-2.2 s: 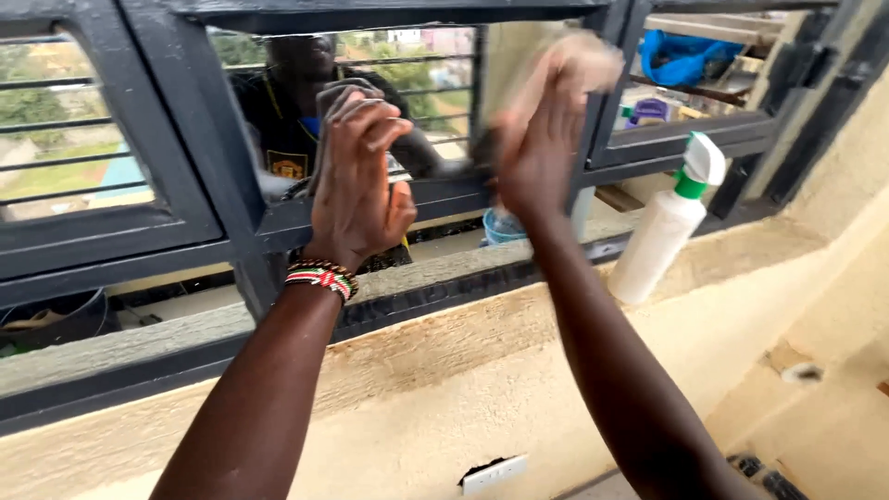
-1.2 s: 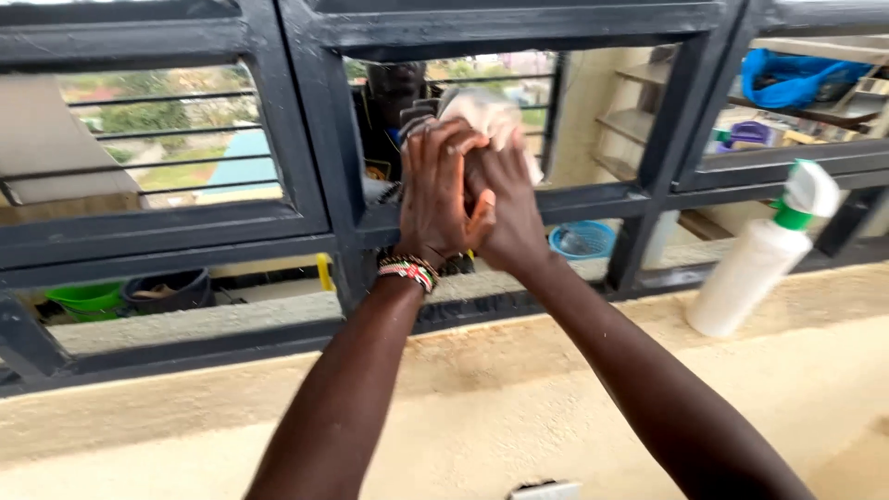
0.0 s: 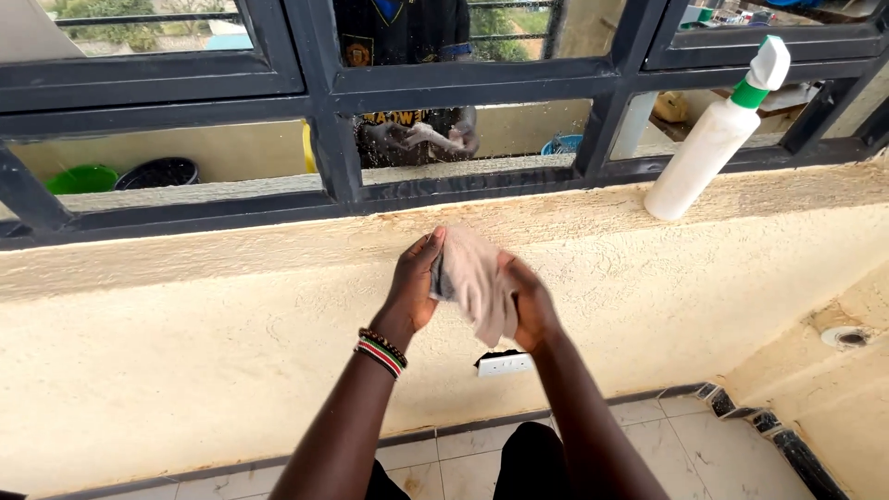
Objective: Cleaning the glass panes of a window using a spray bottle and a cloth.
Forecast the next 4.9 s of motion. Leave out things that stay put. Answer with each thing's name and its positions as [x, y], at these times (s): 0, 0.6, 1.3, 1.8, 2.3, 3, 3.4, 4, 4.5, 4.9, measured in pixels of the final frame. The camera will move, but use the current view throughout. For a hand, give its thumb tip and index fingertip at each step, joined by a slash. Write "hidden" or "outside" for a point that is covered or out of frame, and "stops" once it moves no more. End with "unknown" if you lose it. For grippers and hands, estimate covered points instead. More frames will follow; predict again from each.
pale pink cleaning cloth: [472, 282] [546, 315] [664, 440] outside [727, 498] hidden hidden [717, 477] [722, 407] [673, 270]
left hand: [441, 234]/[457, 238] [536, 298]/[539, 268] [727, 487]/[729, 478] outside outside/[756, 483] outside outside [710, 494]/[710, 476] [738, 413]/[721, 384] [664, 267]/[663, 222]
right hand: [504, 263]/[486, 252] [566, 310]/[536, 286] outside outside outside outside outside [721, 480]/[726, 472] [698, 427]/[728, 415] [670, 288]/[671, 277]

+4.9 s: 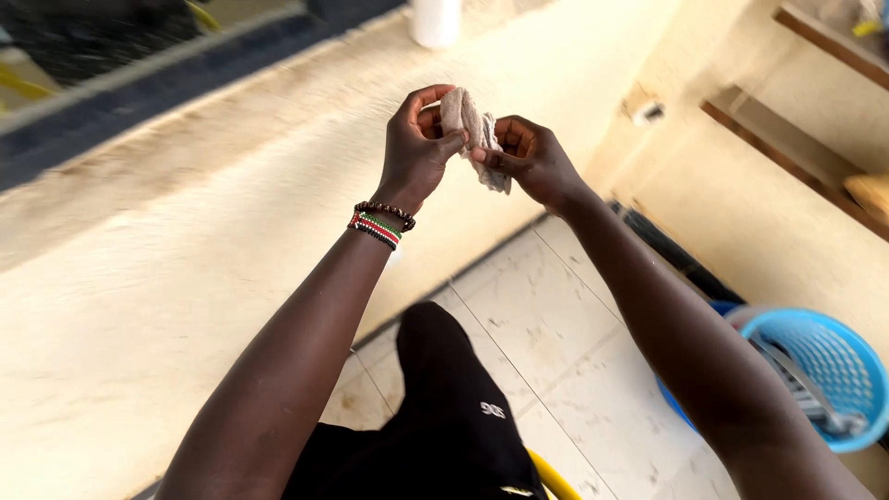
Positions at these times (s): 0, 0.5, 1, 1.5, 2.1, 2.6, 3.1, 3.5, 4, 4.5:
pale pink cleaning cloth: [475, 136] [278, 78] [244, 87] [248, 113] [251, 122] [259, 152] [273, 77] [10, 0] outside outside
left hand: [465, 136]/[453, 90] [231, 48]/[234, 7] [236, 81]/[228, 63] [225, 91]/[234, 84] [220, 88]/[235, 61] [205, 107]/[219, 104] outside outside outside outside
right hand: [473, 154]/[479, 144] [287, 36]/[279, 45] [261, 61]/[259, 58] [259, 61]/[263, 72] [264, 85]/[248, 22] [272, 162]/[272, 138] [256, 55]/[245, 52] [28, 50]/outside outside outside

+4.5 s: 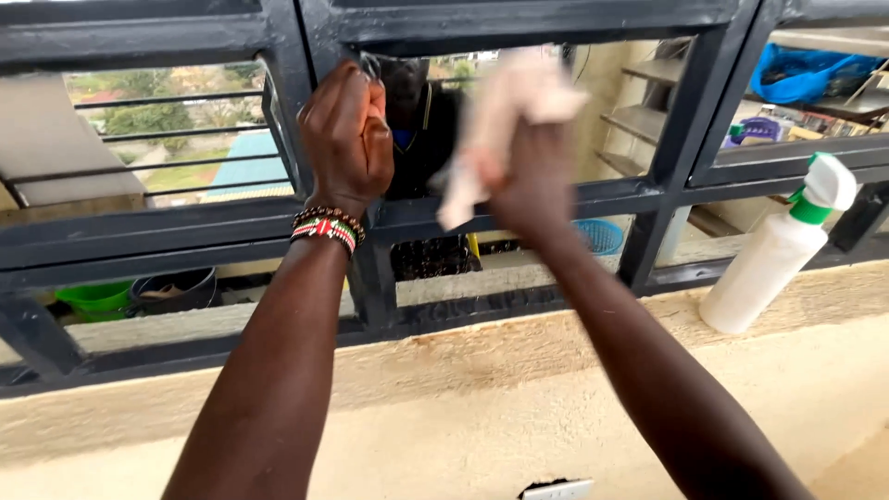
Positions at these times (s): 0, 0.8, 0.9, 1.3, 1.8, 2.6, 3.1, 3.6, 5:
pale pink cleaning cloth: [508, 114] [638, 101] [657, 93] [534, 106] [609, 154] [647, 87] [663, 96] [664, 114] [615, 177]
left hand: [372, 109]/[366, 101] [418, 132]/[407, 106] [420, 133]/[407, 107] [417, 125]/[403, 101] [422, 141]/[416, 121] [506, 172]/[500, 143] [493, 159]/[493, 131] [383, 142]/[372, 126] [429, 185]/[415, 153]
right hand: [458, 162]/[490, 101] [586, 122]/[653, 89] [595, 107]/[667, 76] [495, 147]/[534, 92] [570, 164]/[618, 132] [587, 103]/[647, 67] [597, 110]/[651, 84] [609, 156]/[646, 109] [570, 196]/[575, 172]

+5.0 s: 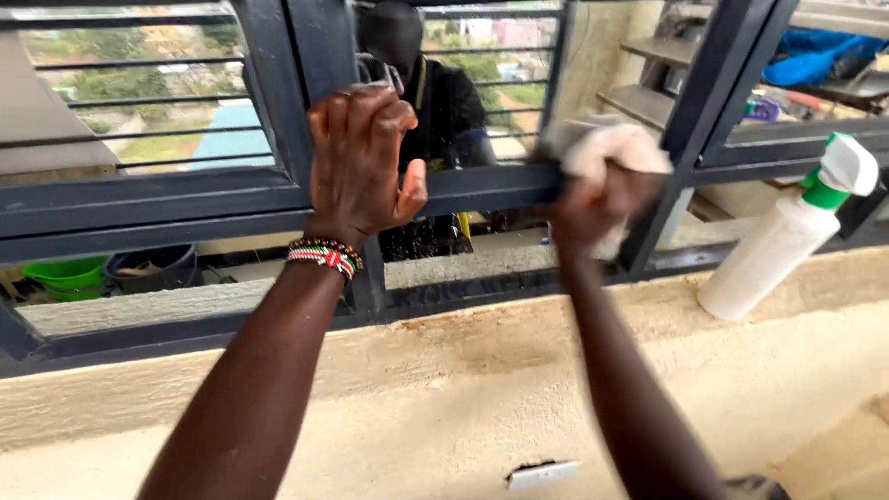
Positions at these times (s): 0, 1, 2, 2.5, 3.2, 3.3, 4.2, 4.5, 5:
pale pink cleaning cloth: [614, 156] [616, 117] [412, 137] [561, 161] [659, 72] [581, 62] [686, 90] [535, 101] [451, 153]
left hand: [418, 159]/[403, 123] [418, 154]/[409, 109] [400, 155]/[383, 75] [495, 157]/[506, 96] [550, 182]/[551, 128] [554, 177]/[551, 126] [555, 178]/[554, 136] [549, 171]/[542, 130] [400, 238]/[397, 215]
right hand: [567, 175]/[572, 150] [579, 148]/[624, 110] [387, 190]/[378, 149] [570, 190]/[575, 161] [592, 124]/[629, 80] [546, 132]/[574, 75] [658, 128]/[676, 76] [511, 164]/[518, 109] [440, 206]/[439, 182]

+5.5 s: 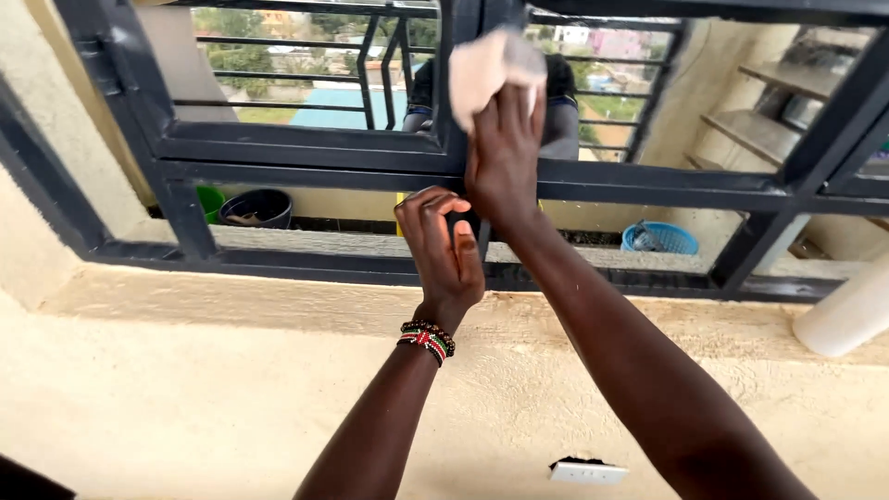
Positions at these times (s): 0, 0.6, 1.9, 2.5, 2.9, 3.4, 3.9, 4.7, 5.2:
pale pink cleaning cloth: [493, 72] [659, 180] [605, 417] [598, 401] [606, 399] [608, 394] [614, 387] [591, 340] [636, 330]
left hand: [466, 222]/[462, 207] [494, 297]/[490, 279] [622, 371]/[613, 349] [564, 394]/[560, 372] [562, 355]/[528, 333] [565, 405]/[567, 370] [552, 362]/[529, 371] [596, 327]/[590, 323] [613, 268]/[610, 267]
right hand: [474, 132]/[474, 92] [635, 203]/[637, 180] [640, 400]/[612, 369] [676, 372]/[679, 349] [688, 379]/[673, 362] [671, 396]/[668, 378] [704, 383]/[687, 366] [678, 360]/[642, 348] [680, 321]/[645, 298]

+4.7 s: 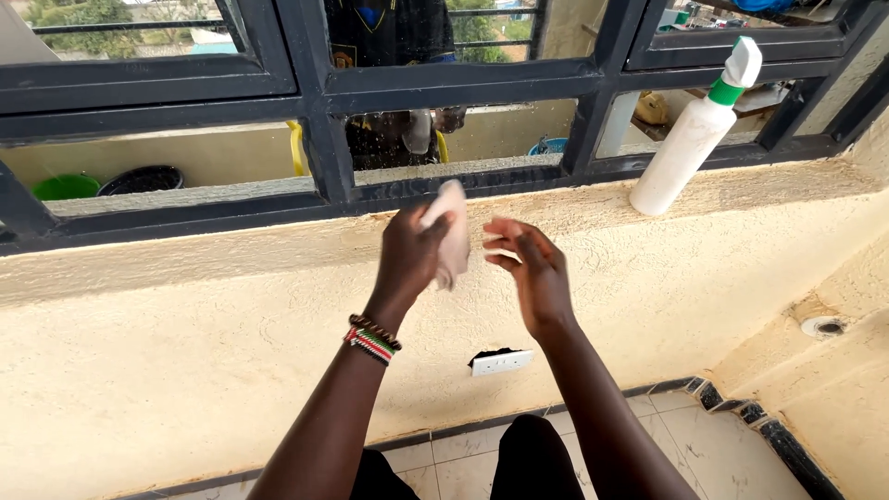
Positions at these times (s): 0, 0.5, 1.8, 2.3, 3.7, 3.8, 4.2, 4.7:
pale pink cleaning cloth: [450, 233] [492, 220] outside outside [343, 52] [350, 66] [482, 65] [385, 67]
left hand: [450, 219]/[451, 219] [433, 150]/[432, 151] outside outside outside outside outside outside
right hand: [514, 234]/[491, 232] [522, 203]/[500, 191] outside outside [318, 83]/[314, 57] [352, 96]/[342, 74] [484, 64]/[483, 57] [382, 94]/[379, 69]

